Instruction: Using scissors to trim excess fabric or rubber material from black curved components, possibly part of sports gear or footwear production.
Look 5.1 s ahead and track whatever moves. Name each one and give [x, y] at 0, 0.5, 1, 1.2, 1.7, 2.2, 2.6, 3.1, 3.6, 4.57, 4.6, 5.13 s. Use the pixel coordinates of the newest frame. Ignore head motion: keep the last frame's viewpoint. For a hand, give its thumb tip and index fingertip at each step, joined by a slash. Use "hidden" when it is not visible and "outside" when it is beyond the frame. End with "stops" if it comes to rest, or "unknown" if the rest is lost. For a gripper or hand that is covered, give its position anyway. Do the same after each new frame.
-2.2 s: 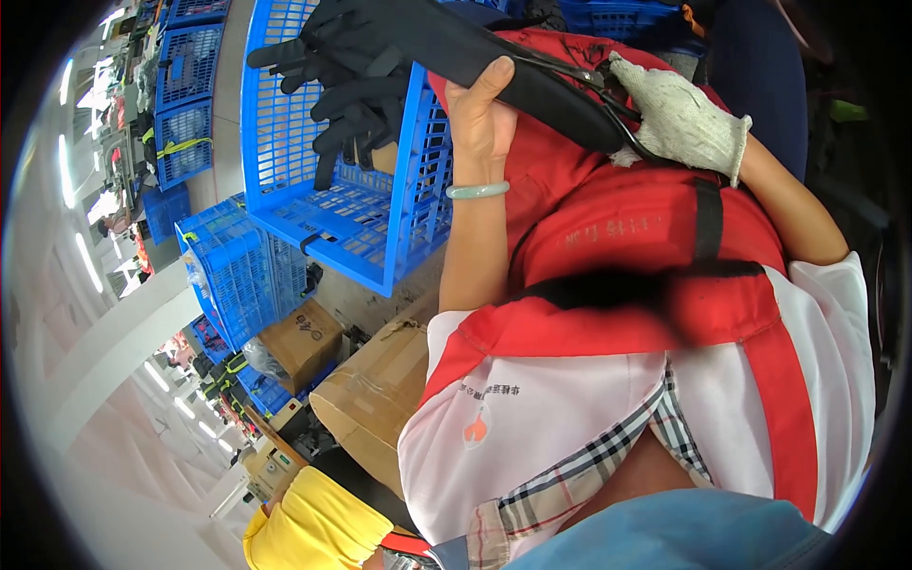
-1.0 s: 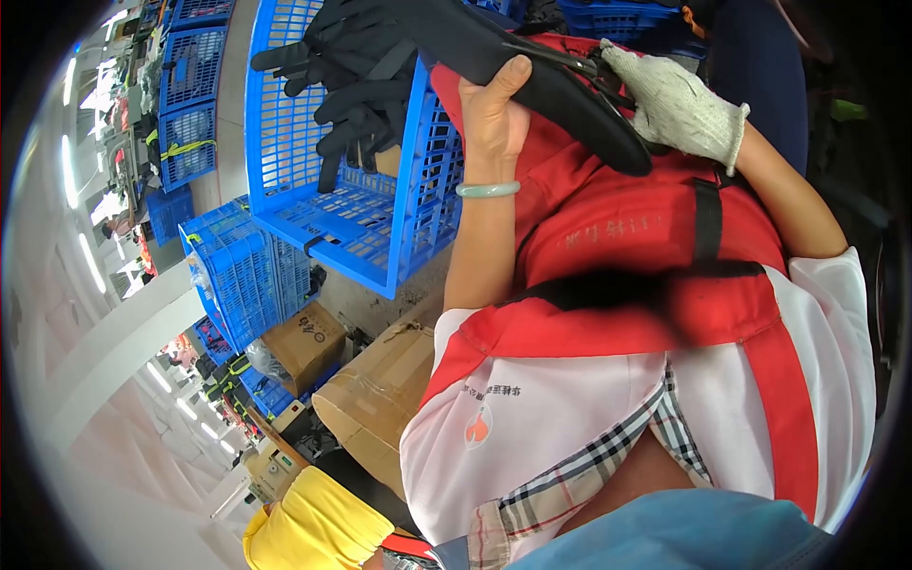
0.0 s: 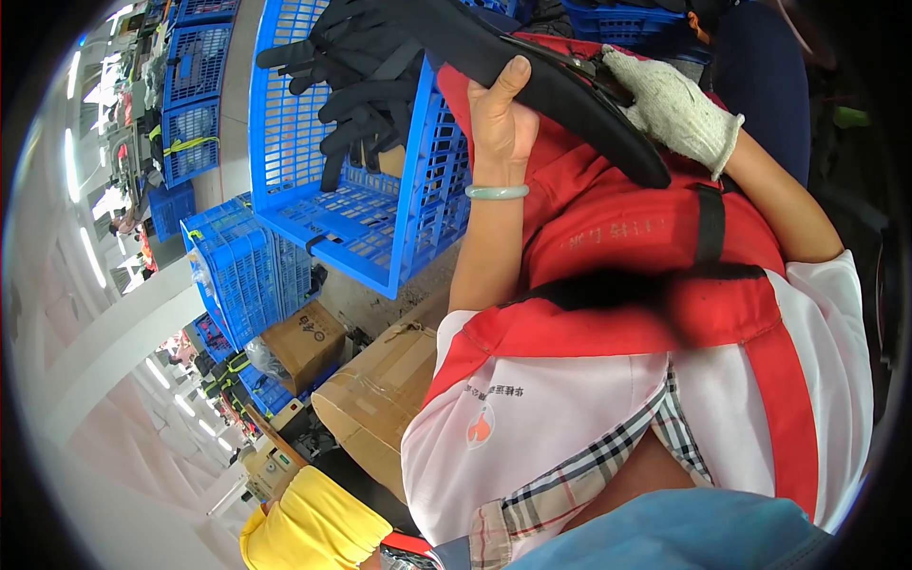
black-handled metal scissors: [596, 74] [597, 77] [591, 78] [586, 79] [588, 57] [587, 56] [651, 28] [584, 66] [583, 54] hidden hidden outside
black curved padded strap: [492, 57] [492, 60] [494, 64] [487, 71] [485, 67] [507, 68] [478, 75] [490, 73] [526, 68] outside outside hidden
left hand: [524, 63]/[502, 41] [529, 68]/[509, 45] [538, 75]/[515, 50] [513, 90]/[509, 73] [501, 70]/[475, 42] [524, 71]/[499, 41] [478, 66]/[472, 46] [495, 66]/[485, 45] [500, 56]/[490, 34] [650, 125]/[658, 107] [649, 125]/[658, 107] [417, 29]/[421, 24]
right hand: [611, 108]/[597, 46] [619, 108]/[606, 63] [600, 104]/[593, 72] [599, 100]/[596, 67] [612, 74]/[592, 35] [599, 58]/[592, 58] [640, 31]/[629, 37] [615, 86]/[590, 50] [598, 79]/[583, 63] unknown

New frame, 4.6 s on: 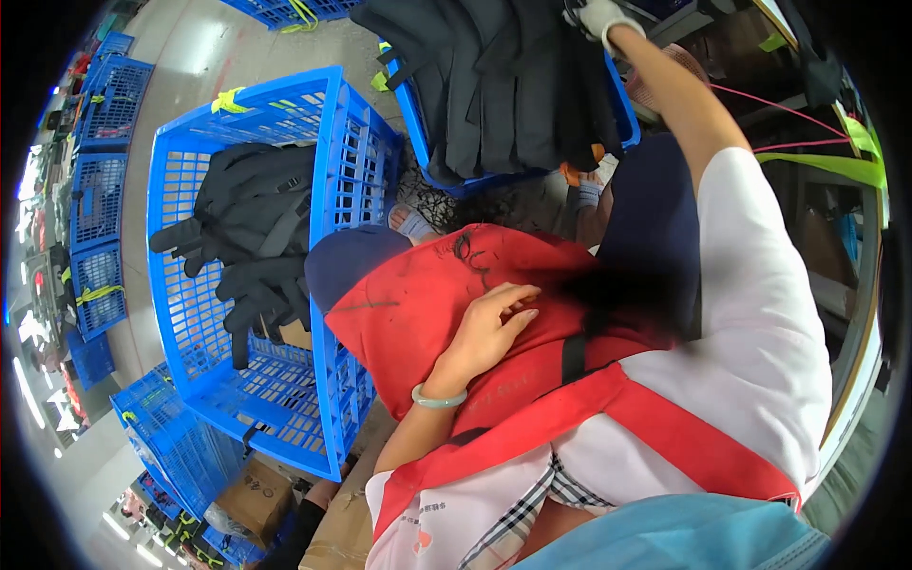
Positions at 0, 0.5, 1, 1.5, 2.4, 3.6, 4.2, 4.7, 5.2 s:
black-handled metal scissors: [574, 14] [535, 72] [484, 155] [457, 164] [459, 279] [424, 331] [433, 301] [421, 315] [414, 303]
black curved padded strap: hidden hidden [324, 240] [270, 249] [368, 317] [321, 368] [327, 362] [317, 368] [317, 376]
left hand: [529, 313]/[536, 292] [301, 243]/[304, 231] [327, 254]/[331, 259] [276, 269]/[276, 264] [421, 340]/[413, 308] [342, 366]/[322, 344] [317, 364]/[288, 334] [345, 367]/[318, 348] [314, 373]/[284, 351]
right hand: [567, 9]/[578, 14] [528, 90]/[530, 90] [485, 173]/[480, 157] [451, 196]/[452, 177] [457, 325]/[456, 316] [438, 389]/[425, 295] [445, 363]/[437, 278] [439, 378]/[431, 285] [433, 369]/[426, 286]

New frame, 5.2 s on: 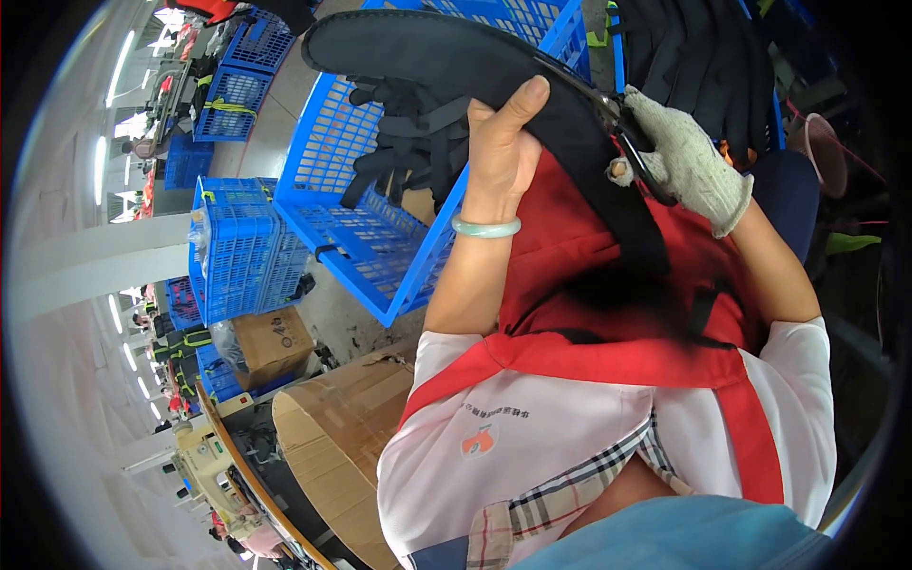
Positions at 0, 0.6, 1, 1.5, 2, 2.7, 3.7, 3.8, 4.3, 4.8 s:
black-handled metal scissors: [613, 118] [619, 117] [623, 107] [620, 104] [619, 87] [577, 20] [564, 121] [561, 121] [601, 100] [652, 101]
black curved padded strap: [536, 94] [549, 98] [550, 96] [558, 100] [567, 100] [489, 29] [526, 149] [525, 150] [545, 181] [582, 213]
left hand: [539, 86]/[526, 61] [540, 84]/[527, 60] [543, 83]/[528, 54] [534, 75]/[512, 42] [555, 73]/[537, 41] outside [491, 64]/[489, 44] [490, 64]/[488, 44] [518, 85]/[521, 71] [611, 125]/[619, 115]
right hand: [606, 173]/[620, 121] [611, 180]/[631, 114] [611, 164]/[633, 116] [609, 165]/[633, 97] [612, 148]/[632, 85] [571, 66]/[549, 36] [543, 180]/[570, 122] [540, 177]/[562, 123] [594, 126]/[583, 128] [631, 125]/[626, 119]

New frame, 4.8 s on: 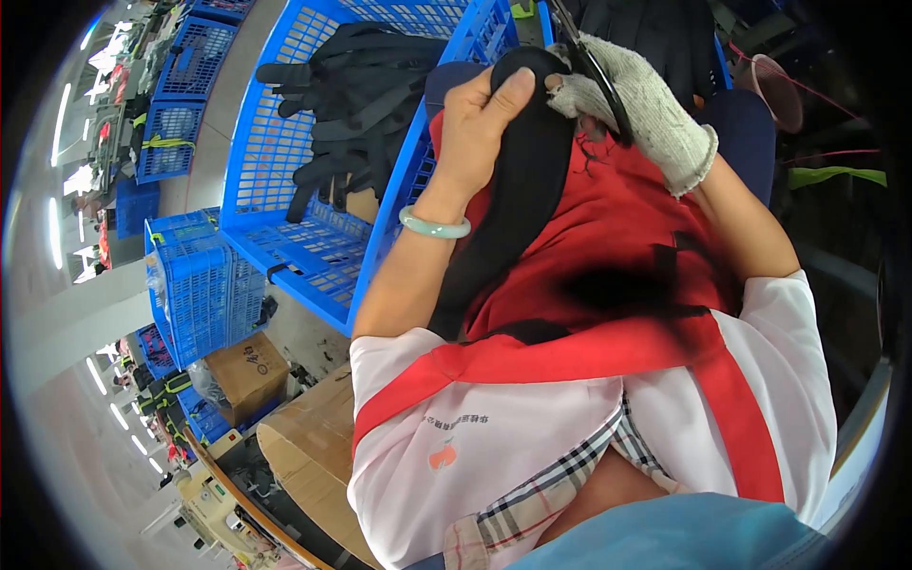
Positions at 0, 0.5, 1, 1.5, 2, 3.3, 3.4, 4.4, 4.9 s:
black-handled metal scissors: [581, 54] [651, 121] [668, 135] [676, 135] [701, 137] [653, 157] [644, 159] [589, 154] [592, 143]
black curved padded strap: [522, 185] [530, 200] [542, 212] [550, 219] [556, 227] [527, 222] [530, 221] [514, 209] [506, 216]
left hand: [539, 85]/[547, 74] [562, 117]/[569, 106] [585, 131]/[589, 118] [604, 147]/[604, 134] [619, 166]/[620, 150] [560, 150]/[560, 130] [561, 151]/[561, 130] [503, 116]/[505, 97] [500, 116]/[501, 107]
right hand: [561, 82]/[556, 78] [656, 182]/[661, 103] [670, 186]/[671, 115] [680, 185]/[676, 117] [734, 149]/[707, 119] [655, 220]/[659, 144] [647, 227]/[647, 138] [575, 228]/[598, 152] [598, 152]/[581, 159]

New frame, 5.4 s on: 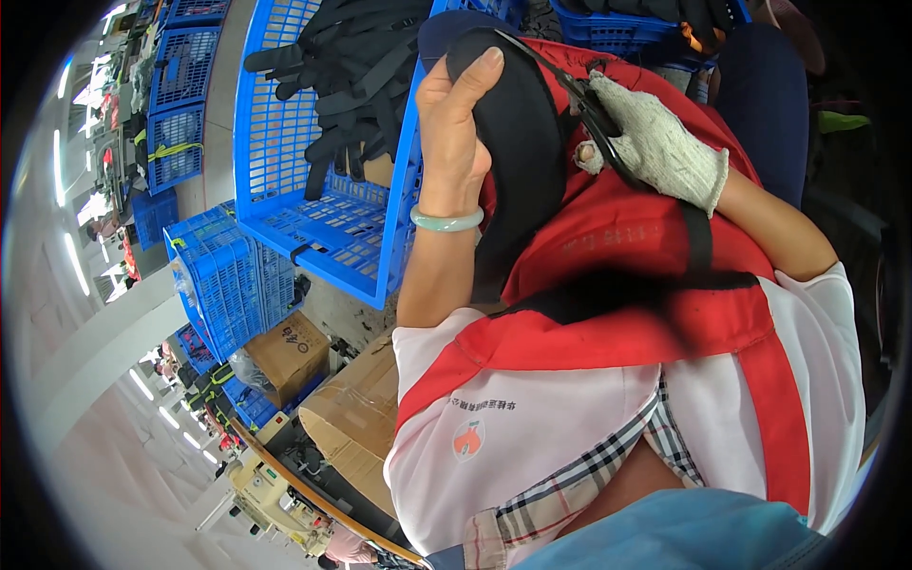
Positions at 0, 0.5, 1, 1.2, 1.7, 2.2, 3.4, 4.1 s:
black-handled metal scissors: [581, 94] [603, 91] [611, 79] [630, 82] [659, 81] [677, 73] [616, 87] [619, 108]
black curved padded strap: [527, 171] [530, 171] [542, 172] [546, 172] [557, 172] [567, 178] [421, 44] [441, 74]
right hand: [574, 158]/[596, 114] [605, 136]/[600, 105] [624, 127]/[627, 90] [635, 120]/[637, 96] [671, 125]/[664, 92] [698, 122]/[676, 77] [631, 163]/[633, 97] [632, 143]/[638, 131]

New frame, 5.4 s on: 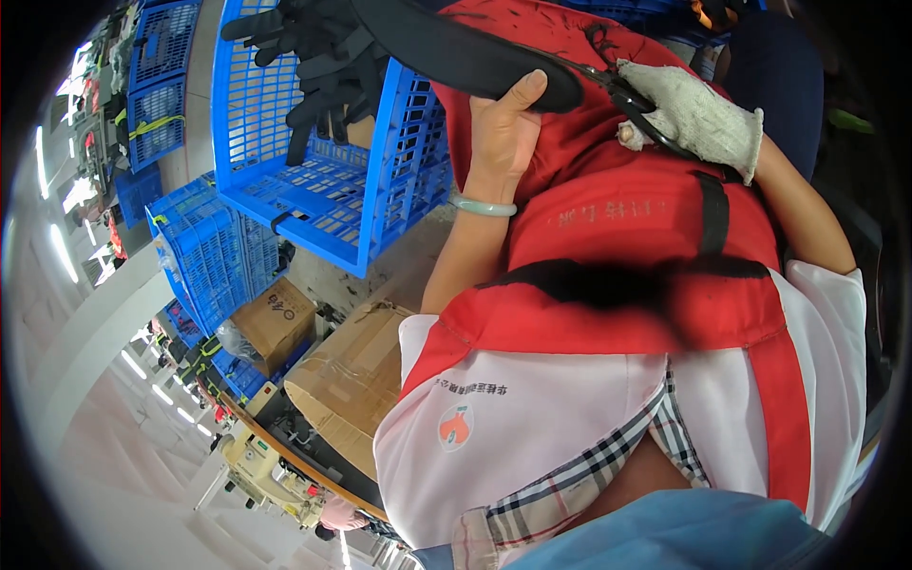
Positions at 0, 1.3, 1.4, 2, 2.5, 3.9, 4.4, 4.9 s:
black-handled metal scissors: [610, 85] [608, 113] [611, 92] [602, 56] [589, 50] [597, 56] [598, 63] [605, 59]
black curved padded strap: [442, 51] [423, 41] [461, 73] [457, 44] [471, 49] [511, 70] [520, 73] [536, 77]
left hand: [542, 77]/[523, 49] [453, 58]/[458, 55] [468, 65]/[454, 36] [509, 57]/[473, 20] [522, 65]/[484, 34] [528, 69]/[495, 37] [532, 73]/[507, 47] [548, 79]/[527, 43]
right hand: [619, 117]/[626, 109] [631, 116]/[613, 84] [623, 110]/[607, 80] [647, 105]/[626, 39] [625, 78]/[609, 30] [630, 81]/[612, 43] [626, 96]/[613, 67] [659, 96]/[623, 35]

